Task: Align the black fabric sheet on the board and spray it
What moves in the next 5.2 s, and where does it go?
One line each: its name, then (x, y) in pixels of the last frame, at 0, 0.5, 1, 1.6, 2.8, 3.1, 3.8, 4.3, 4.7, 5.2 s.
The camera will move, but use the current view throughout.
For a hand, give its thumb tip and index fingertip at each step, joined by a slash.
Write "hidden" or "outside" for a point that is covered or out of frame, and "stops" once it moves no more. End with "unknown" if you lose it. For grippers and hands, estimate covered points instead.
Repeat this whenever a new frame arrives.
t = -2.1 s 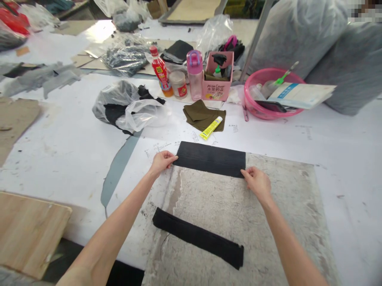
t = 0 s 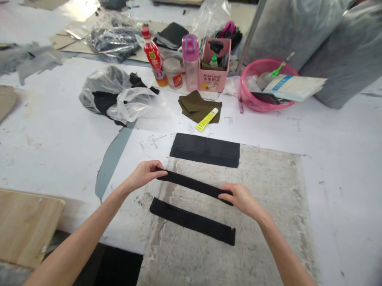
black fabric strip: (195, 184) (206, 160) (205, 158) (205, 160) (204, 159) (204, 159) hidden hidden hidden hidden
black fabric strip: (192, 221) (192, 221) (192, 221) (192, 221) (182, 216) (189, 194) (202, 161) stops
left hand: (168, 172)/(163, 174) (177, 152)/(170, 156) (176, 150)/(170, 154) (176, 150)/(170, 153) (165, 209)/(162, 211) (163, 186)/(161, 188) (174, 153)/(169, 156) (176, 151)/(170, 154) stops
right hand: (219, 194)/(225, 200) (238, 163)/(242, 171) (237, 163)/(240, 171) (237, 163)/(240, 171) (180, 224)/(182, 222) (215, 202)/(219, 209) (237, 165)/(238, 170) stops

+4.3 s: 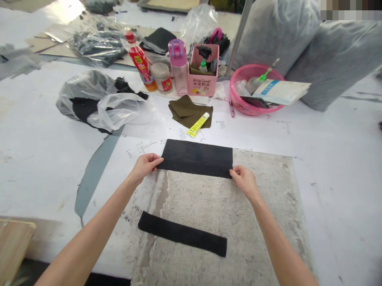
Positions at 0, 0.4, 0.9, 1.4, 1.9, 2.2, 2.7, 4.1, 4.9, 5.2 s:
black fabric strip: (183, 234) (183, 234) (183, 234) (183, 234) (183, 234) (183, 234) (183, 234) (183, 206) (195, 169) (195, 168)
left hand: (165, 159)/(160, 162) (165, 158)/(160, 162) (166, 157)/(161, 161) (165, 158)/(160, 162) (166, 159)/(161, 162) (166, 159)/(161, 160) (155, 159)/(153, 158) (153, 201)/(151, 203) (164, 161)/(158, 165) (164, 160)/(158, 165)
right hand: (231, 170)/(233, 176) (232, 170)/(233, 176) (231, 170)/(233, 175) (231, 170)/(232, 174) (231, 170)/(232, 174) (232, 170)/(232, 173) (234, 176)/(233, 171) (215, 209)/(220, 214) (229, 172)/(232, 181) (230, 172)/(232, 180)

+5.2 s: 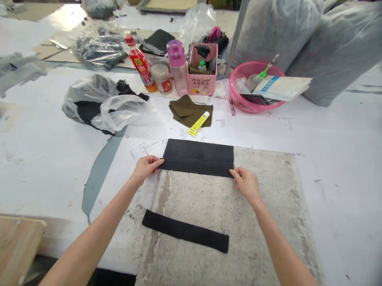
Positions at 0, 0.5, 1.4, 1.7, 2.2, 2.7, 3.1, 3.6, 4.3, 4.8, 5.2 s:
black fabric strip: (185, 231) (185, 231) (185, 231) (185, 231) (185, 231) (185, 231) (185, 231) (177, 230) (176, 231) (180, 228) (194, 182)
left hand: (165, 160)/(160, 164) (165, 160)/(161, 164) (166, 161)/(161, 164) (166, 160)/(161, 164) (167, 160)/(161, 161) (168, 159)/(161, 163) (166, 161)/(161, 161) (155, 227)/(154, 217) (153, 224)/(150, 224) (150, 213)/(145, 216) (159, 174)/(154, 179)
right hand: (231, 170)/(234, 178) (231, 169)/(235, 178) (232, 169)/(235, 178) (231, 169)/(235, 178) (231, 169)/(235, 177) (231, 169)/(235, 176) (234, 171)/(236, 170) (188, 229)/(191, 222) (190, 235)/(192, 237) (209, 236)/(217, 242) (229, 185)/(236, 191)

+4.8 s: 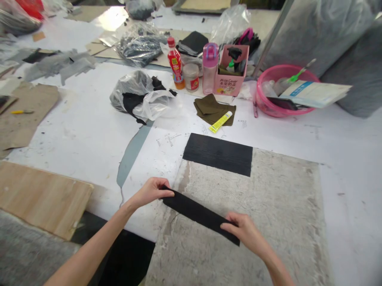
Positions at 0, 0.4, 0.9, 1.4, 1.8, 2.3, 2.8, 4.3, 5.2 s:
black fabric strip: (198, 211) (212, 174) (213, 165) (213, 164) (215, 164) (215, 164) (214, 164) (217, 162) (217, 162)
black fabric strip: hidden (201, 216) (201, 216) (201, 216) (201, 216) (201, 216) (201, 216) (201, 216) (180, 211)
left hand: (175, 193)/(169, 195) (182, 162)/(177, 167) (188, 154)/(182, 157) (188, 154)/(182, 157) (187, 153)/(182, 157) (186, 153)/(182, 156) (187, 153)/(182, 156) (182, 157)/(179, 156) (184, 205)/(180, 203)
right hand: (222, 223)/(229, 230) (246, 182)/(252, 189) (250, 170)/(252, 180) (249, 169)/(251, 179) (250, 170)/(252, 178) (251, 171)/(252, 178) (250, 170)/(251, 178) (249, 176)/(252, 172) (178, 221)/(181, 206)

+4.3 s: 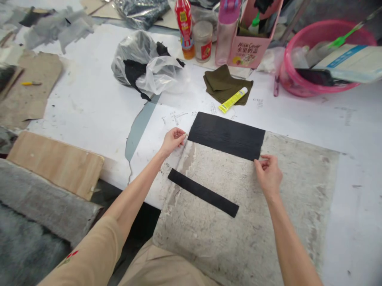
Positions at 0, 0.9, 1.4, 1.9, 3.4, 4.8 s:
black fabric strip: (202, 192) (184, 186) (196, 177) (209, 168) (223, 146) (223, 146)
left hand: (188, 136)/(185, 135) (187, 181)/(184, 179) unknown
right hand: (257, 160)/(261, 156) (182, 194)/(185, 182) unknown

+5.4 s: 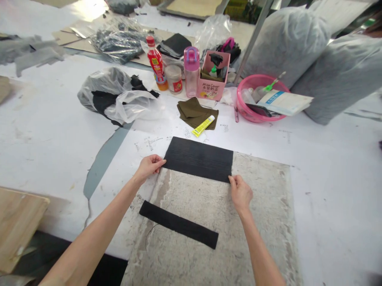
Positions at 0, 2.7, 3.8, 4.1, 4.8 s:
black fabric strip: (178, 224) (164, 218) (193, 175) (195, 173) (197, 171)
left hand: (168, 161)/(162, 164) (153, 218)/(149, 214) (163, 165)/(159, 168) (165, 163)/(160, 166) (166, 161)/(160, 165)

